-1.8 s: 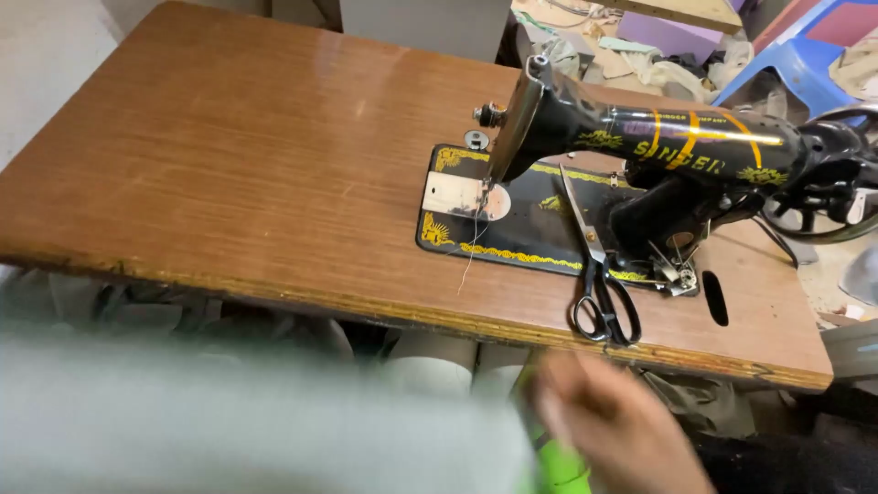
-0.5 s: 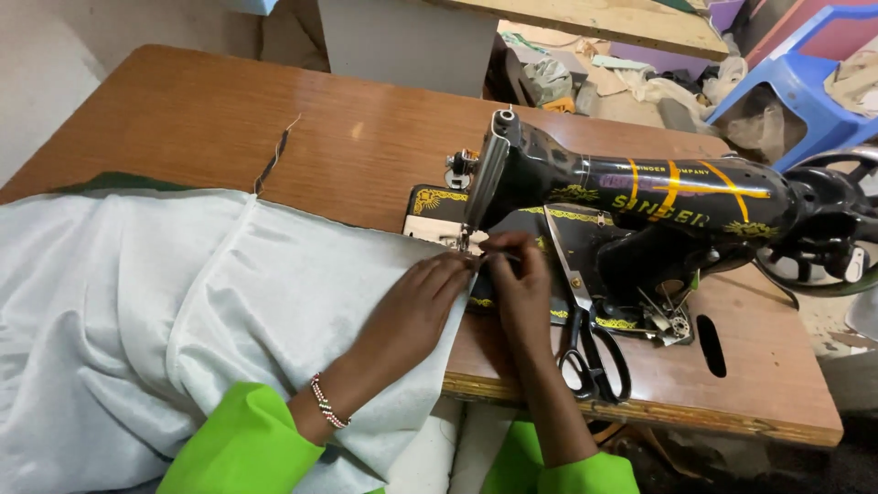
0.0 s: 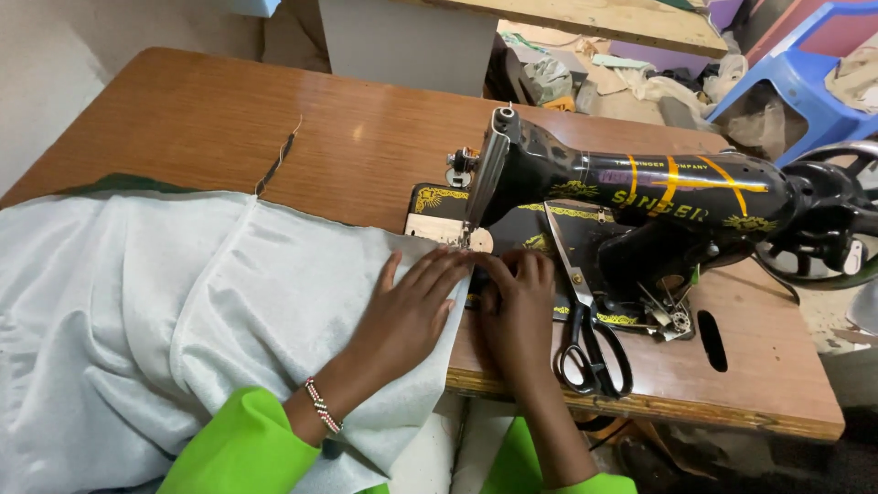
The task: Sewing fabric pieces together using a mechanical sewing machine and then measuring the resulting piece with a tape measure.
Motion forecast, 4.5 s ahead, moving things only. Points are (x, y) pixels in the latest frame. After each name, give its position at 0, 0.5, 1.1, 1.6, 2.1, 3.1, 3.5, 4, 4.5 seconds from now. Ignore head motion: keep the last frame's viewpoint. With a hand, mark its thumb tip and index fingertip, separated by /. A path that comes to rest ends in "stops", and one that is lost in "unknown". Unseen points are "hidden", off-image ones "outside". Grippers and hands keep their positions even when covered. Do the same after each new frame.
left hand: (453, 299)/(470, 265) (456, 281)/(463, 249) (456, 276)/(462, 245) (447, 283)/(464, 255) (449, 274)/(465, 245) (447, 293)/(460, 270) (445, 292)/(460, 271) (460, 136)/(459, 133) (442, 147)/(447, 152)
right hand: (494, 289)/(472, 260) (529, 225)/(523, 211) (531, 214)/(532, 201) (701, 286)/(712, 273) (694, 271)/(678, 286) (749, 250)/(723, 278) (696, 277)/(677, 290) (700, 278)/(670, 297) (700, 275)/(670, 295)

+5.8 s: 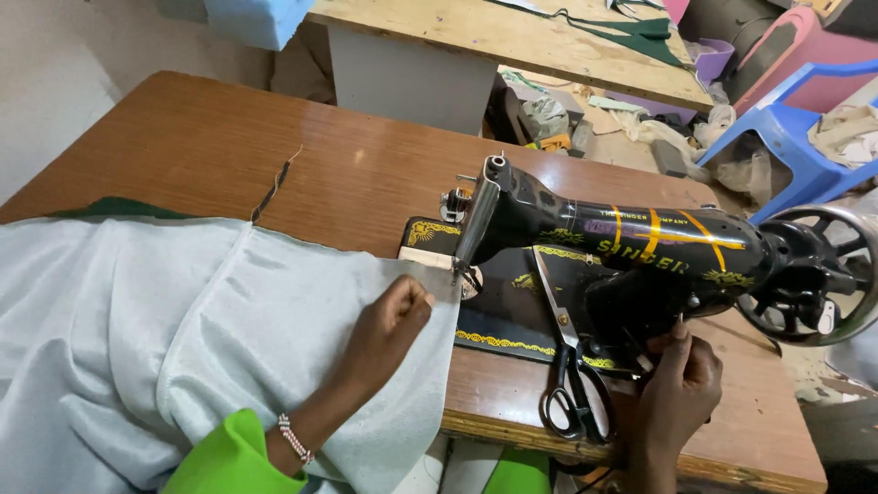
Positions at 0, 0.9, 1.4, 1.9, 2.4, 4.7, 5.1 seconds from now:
black-handled scissors: (568, 346) (568, 346) (568, 346) (568, 346) (568, 346) (580, 370) (547, 309)
left hand: (429, 298)/(414, 316) (453, 263)/(417, 297) (410, 370)/(402, 400) (452, 227)/(450, 233) (457, 228)/(443, 229) (434, 312)/(438, 316) (442, 277)/(447, 277)
right hand: (685, 331)/(653, 349) (709, 339)/(714, 346) (440, 302)/(422, 286) (438, 339)/(421, 321) (428, 336)/(412, 321) (588, 428)/(593, 414) (553, 356)/(563, 333)

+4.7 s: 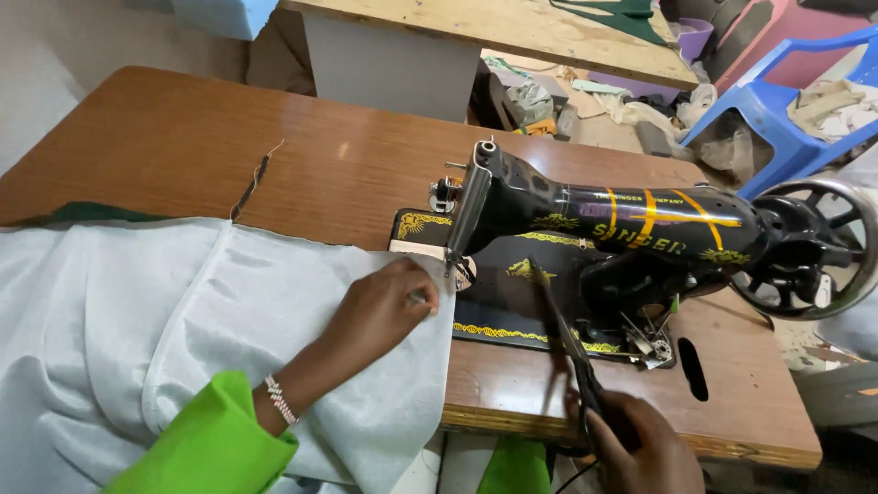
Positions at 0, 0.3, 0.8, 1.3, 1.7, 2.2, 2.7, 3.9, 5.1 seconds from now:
black-handled scissors: (576, 357) (541, 297) stops
left hand: (426, 306)/(431, 310) (434, 270)/(438, 270) (439, 277)/(440, 277) (438, 268)/(439, 269) (439, 260)/(441, 255) stops
right hand: (587, 414)/(592, 400) (550, 345)/(559, 321) unknown

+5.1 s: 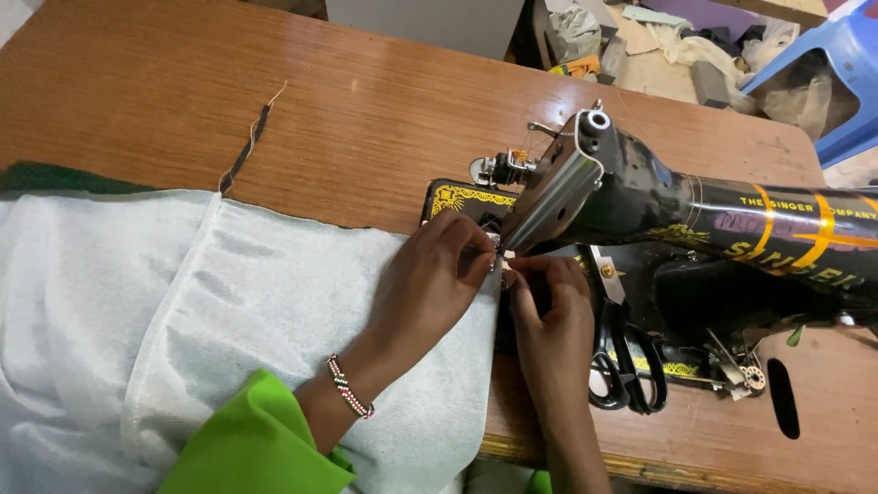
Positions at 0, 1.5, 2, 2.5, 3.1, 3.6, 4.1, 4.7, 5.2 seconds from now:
right hand: (512, 272)/(514, 270) (511, 273)/(513, 270) (509, 271)/(513, 268) (506, 267)/(520, 262) (497, 317)/(505, 270) stops

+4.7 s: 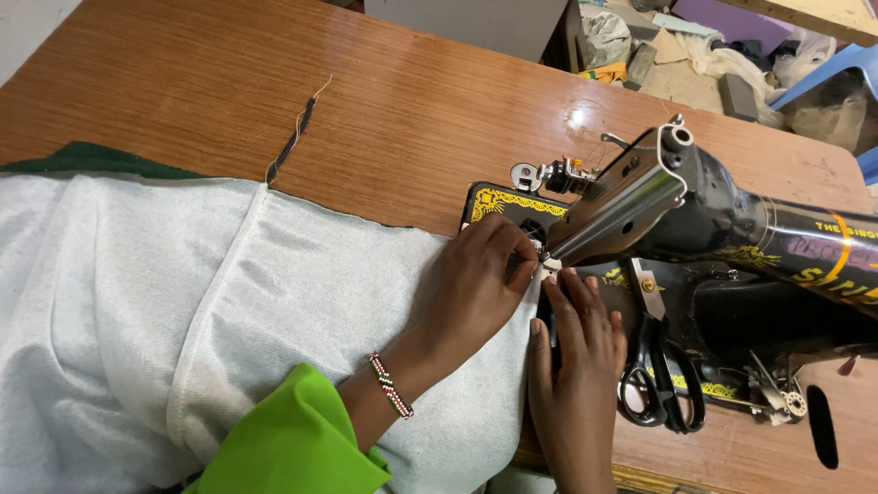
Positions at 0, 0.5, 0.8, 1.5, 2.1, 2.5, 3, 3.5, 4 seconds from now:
white satin fabric piece: (240, 324) (240, 324) (240, 324) (240, 324) (240, 324) (232, 337) (229, 345) stops
left hand: (529, 263)/(526, 258) (530, 258)/(526, 257) (531, 259)/(526, 258) (536, 267)/(529, 261) (543, 277)/(539, 271) (531, 342)/(542, 311) (523, 352)/(543, 309) (525, 349)/(546, 306) (526, 345)/(546, 305)
right hand: (539, 325)/(548, 280) (539, 324)/(549, 281) (540, 324)/(547, 282) (546, 274)/(563, 275) (644, 284)/(649, 283) (586, 388)/(593, 395) outside (863, 404)/(864, 402) (847, 396)/(850, 397)

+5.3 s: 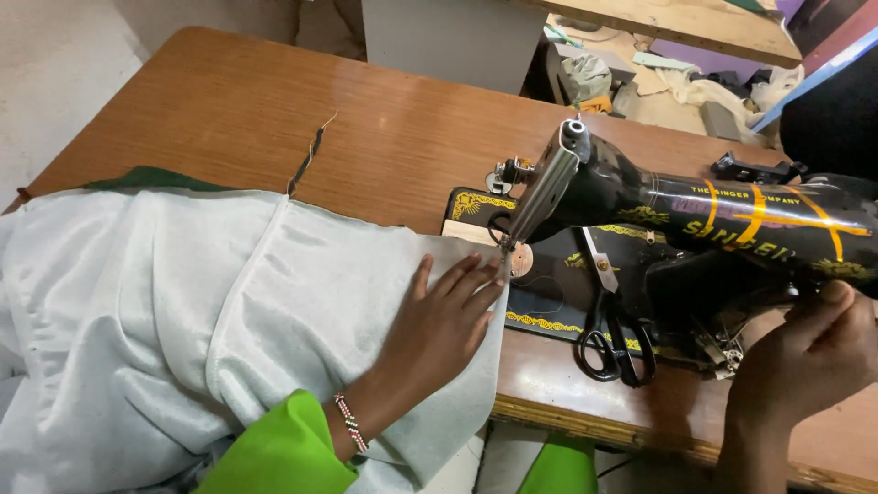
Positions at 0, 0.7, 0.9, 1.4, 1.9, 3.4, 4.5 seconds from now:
white satin fabric piece: (250, 322) (250, 319) (251, 317) (252, 314) (257, 313) (255, 289) (240, 306)
left hand: (488, 313)/(504, 281) (490, 303)/(505, 269) (493, 298)/(506, 267) (497, 287)/(507, 260) (498, 281)/(508, 260) (172, 167)/(156, 133) (190, 402)/(166, 378)
right hand: (850, 285)/(806, 318) (762, 319)/(740, 331) (763, 319)/(741, 327) (762, 319)/(743, 333) (794, 351)/(792, 356) (346, 423)/(395, 418) (339, 444)/(364, 401)

